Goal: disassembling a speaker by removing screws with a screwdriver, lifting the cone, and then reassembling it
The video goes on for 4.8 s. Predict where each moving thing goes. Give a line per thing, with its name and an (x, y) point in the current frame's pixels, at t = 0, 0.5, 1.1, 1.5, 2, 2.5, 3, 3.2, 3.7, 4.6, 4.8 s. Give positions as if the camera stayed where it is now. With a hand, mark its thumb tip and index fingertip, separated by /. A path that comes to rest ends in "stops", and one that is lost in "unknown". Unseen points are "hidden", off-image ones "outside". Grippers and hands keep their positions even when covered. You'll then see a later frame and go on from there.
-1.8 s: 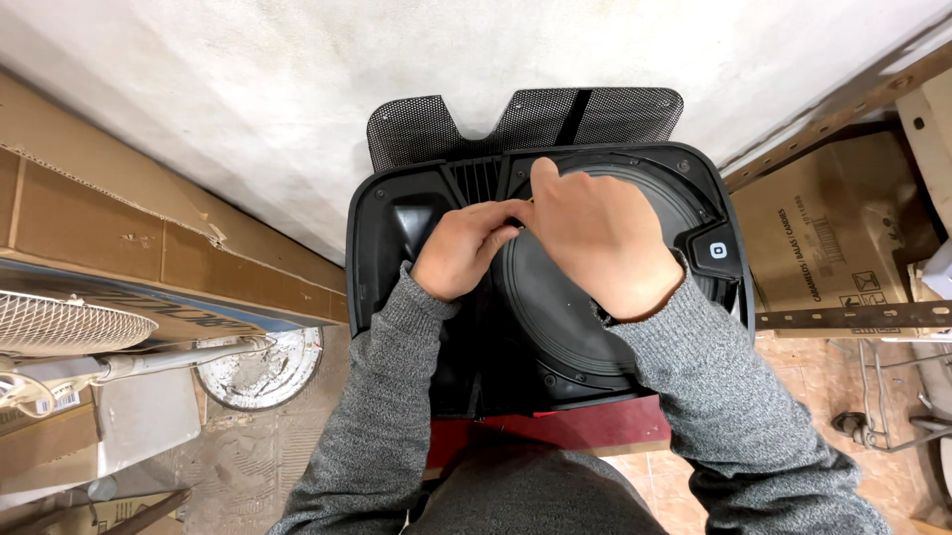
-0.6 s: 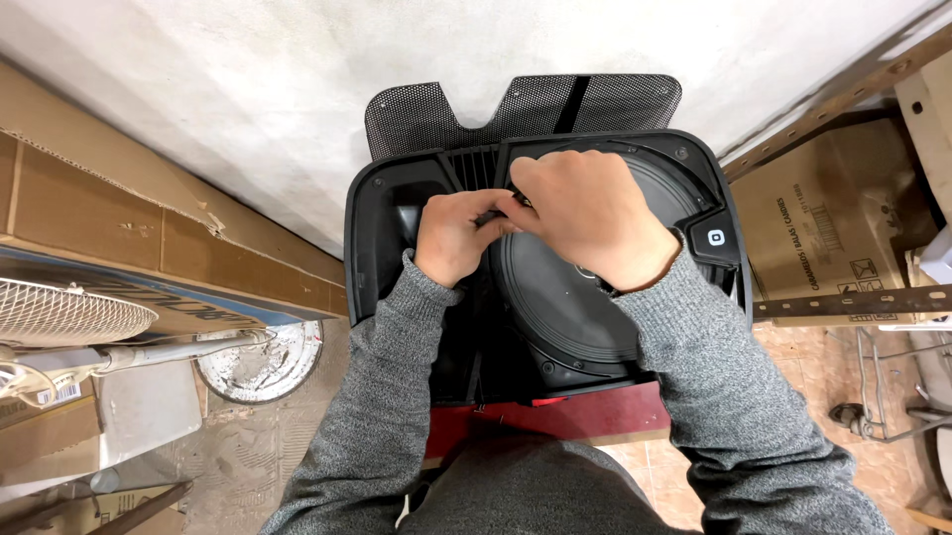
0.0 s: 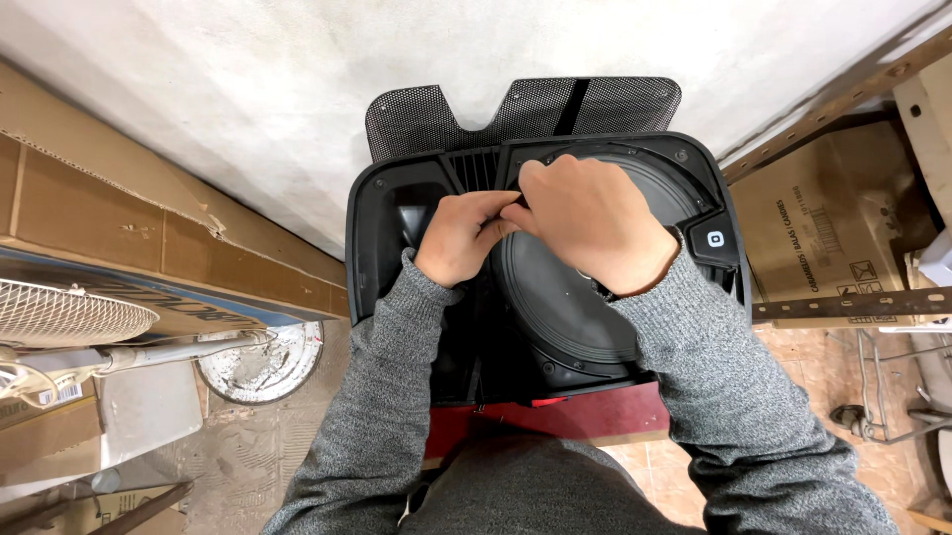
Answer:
black and yellow screwdriver: (521, 201) (516, 193) (509, 193) (498, 207) (508, 202) (501, 207) (515, 193) (511, 191) (513, 193) (512, 193) (511, 200)
right hand: (512, 202)/(556, 208) (500, 218)/(555, 213) (505, 201)/(554, 211) (508, 196)/(537, 214) (526, 193)/(541, 203) (513, 184)/(554, 205) (533, 192)/(549, 183) (529, 199)/(534, 179) (516, 196)/(544, 194) (516, 194)/(549, 199) (515, 206)/(533, 196)

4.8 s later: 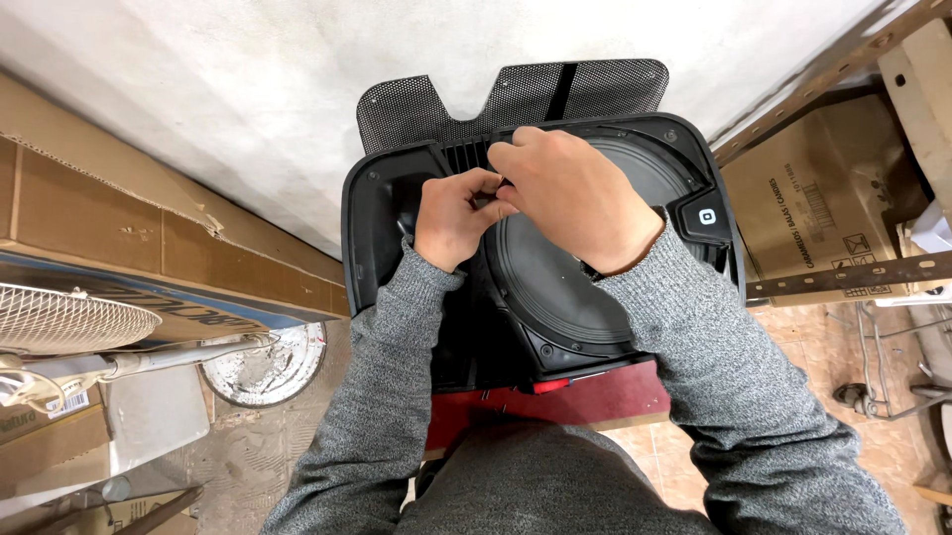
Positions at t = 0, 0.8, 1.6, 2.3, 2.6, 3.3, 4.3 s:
black and yellow screwdriver: (503, 184) (502, 189) (501, 181) (521, 172) (501, 181) (501, 171) (501, 183)
right hand: (508, 190)/(524, 179) (516, 184)/(526, 179) (498, 190)/(535, 181) (505, 180)/(555, 178) (507, 198)/(515, 176) (502, 180)/(528, 168) (516, 195)/(519, 175)

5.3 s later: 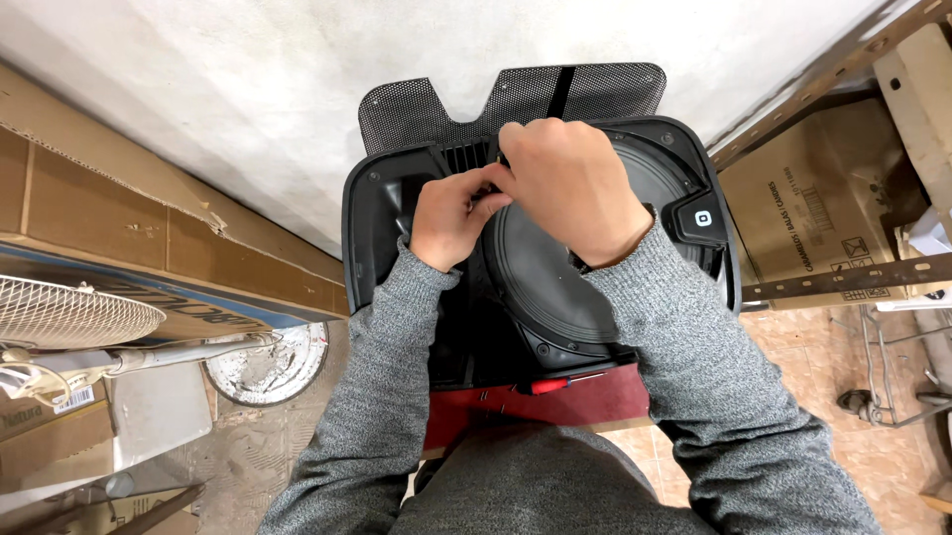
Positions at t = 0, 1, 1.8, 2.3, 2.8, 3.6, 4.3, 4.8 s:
right hand: (501, 173)/(534, 169) (501, 184)/(541, 173) (515, 197)/(532, 172) (507, 190)/(520, 176) (490, 177)/(537, 169) (493, 188)/(525, 162) (502, 200)/(517, 169) (551, 167)/(533, 169)

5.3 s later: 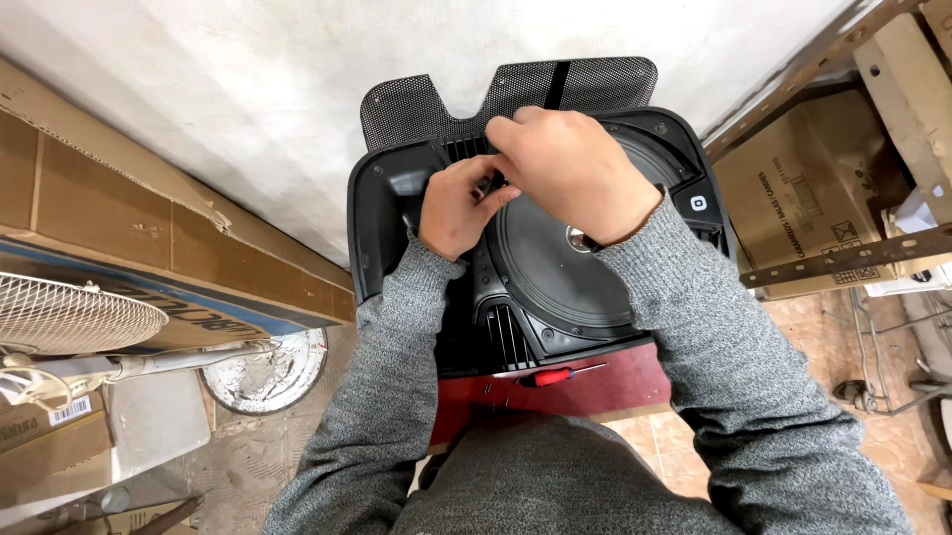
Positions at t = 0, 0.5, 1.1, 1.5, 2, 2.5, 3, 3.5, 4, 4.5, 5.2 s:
black and yellow screwdriver: (497, 175) (499, 166) (495, 164) (492, 177) (507, 168) (576, 156) (612, 153) (644, 196) (673, 225) (704, 234) (737, 280)
left hand: (520, 188)/(510, 166) (519, 187)/(512, 172) (507, 185)/(498, 167) (509, 184)/(497, 168) (504, 190)/(502, 165) (491, 201)/(491, 201) (499, 188)/(488, 190) (498, 169)/(492, 173) (446, 328)/(446, 333) (486, 410)/(485, 403) (513, 382)/(522, 378)
right hand: (510, 153)/(528, 151) (498, 161)/(515, 139) (501, 176)/(493, 148) (508, 176)/(501, 172) (544, 165)/(524, 163) (617, 156)/(590, 135) (648, 154)/(625, 131) (677, 198)/(657, 173) (709, 225)/(685, 203) (747, 238)/(728, 211) (785, 283)/(770, 248)

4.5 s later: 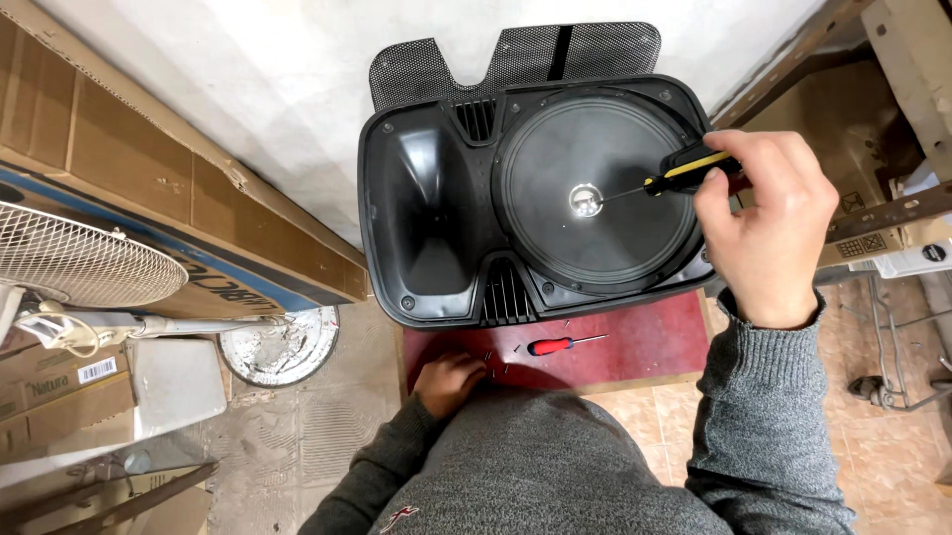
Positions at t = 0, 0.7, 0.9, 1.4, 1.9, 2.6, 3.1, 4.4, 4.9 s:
black and yellow screwdriver: (687, 169) (722, 218) (715, 221) (695, 214) (685, 205) (711, 216) (714, 218) (715, 214) (738, 123)
left hand: (484, 373)/(484, 367) (511, 344)/(520, 342) (505, 336)/(513, 333) (499, 335)/(499, 338) (512, 336)/(506, 308) (542, 340)/(540, 314) (533, 350)/(535, 328) (570, 354)/(577, 347) (581, 376)/(589, 382)
right hand: (729, 172)/(711, 143) (768, 219)/(753, 183) (764, 224)/(750, 191) (736, 211)/(721, 184) (723, 204)/(704, 177) (750, 216)/(731, 188) (754, 218)/(735, 191) (749, 210)/(730, 187) (777, 98)/(775, 86)

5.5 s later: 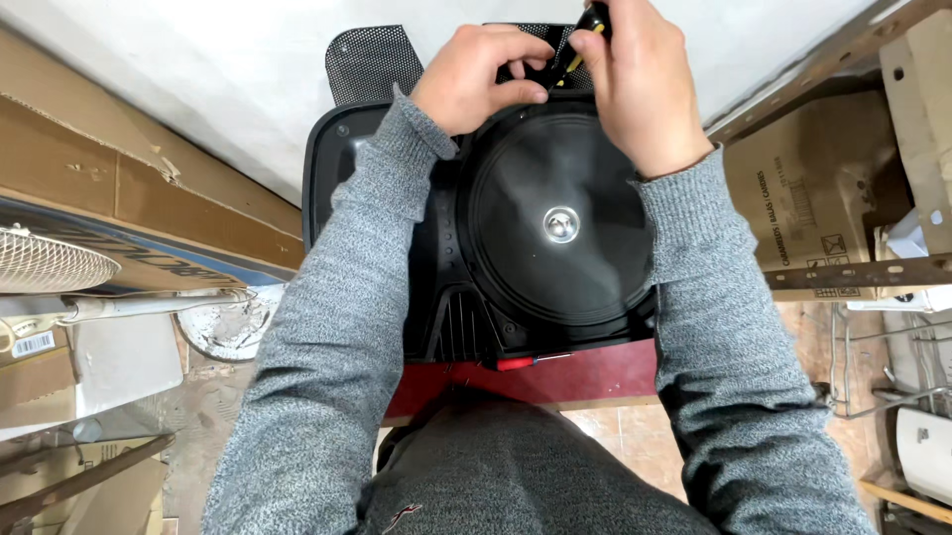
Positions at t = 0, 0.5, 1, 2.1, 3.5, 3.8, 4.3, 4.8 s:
black and yellow screwdriver: (577, 51) (557, 57) (550, 51) (542, 63) hidden hidden hidden hidden
left hand: (551, 99)/(550, 60) (540, 92)/(546, 72) (537, 86)/(542, 69) (539, 85)/(548, 87) (544, 89)/(542, 73) (532, 90)/(542, 77) (532, 90)/(534, 84) (539, 85)/(545, 78)
right hand: (585, 31)/(597, 15) (560, 49)/(571, 20) (554, 45)/(559, 20) (542, 36)/(578, 56) (528, 33)/(567, 59) (520, 37)/(559, 60) (514, 35)/(562, 70) (523, 41)/(559, 65)

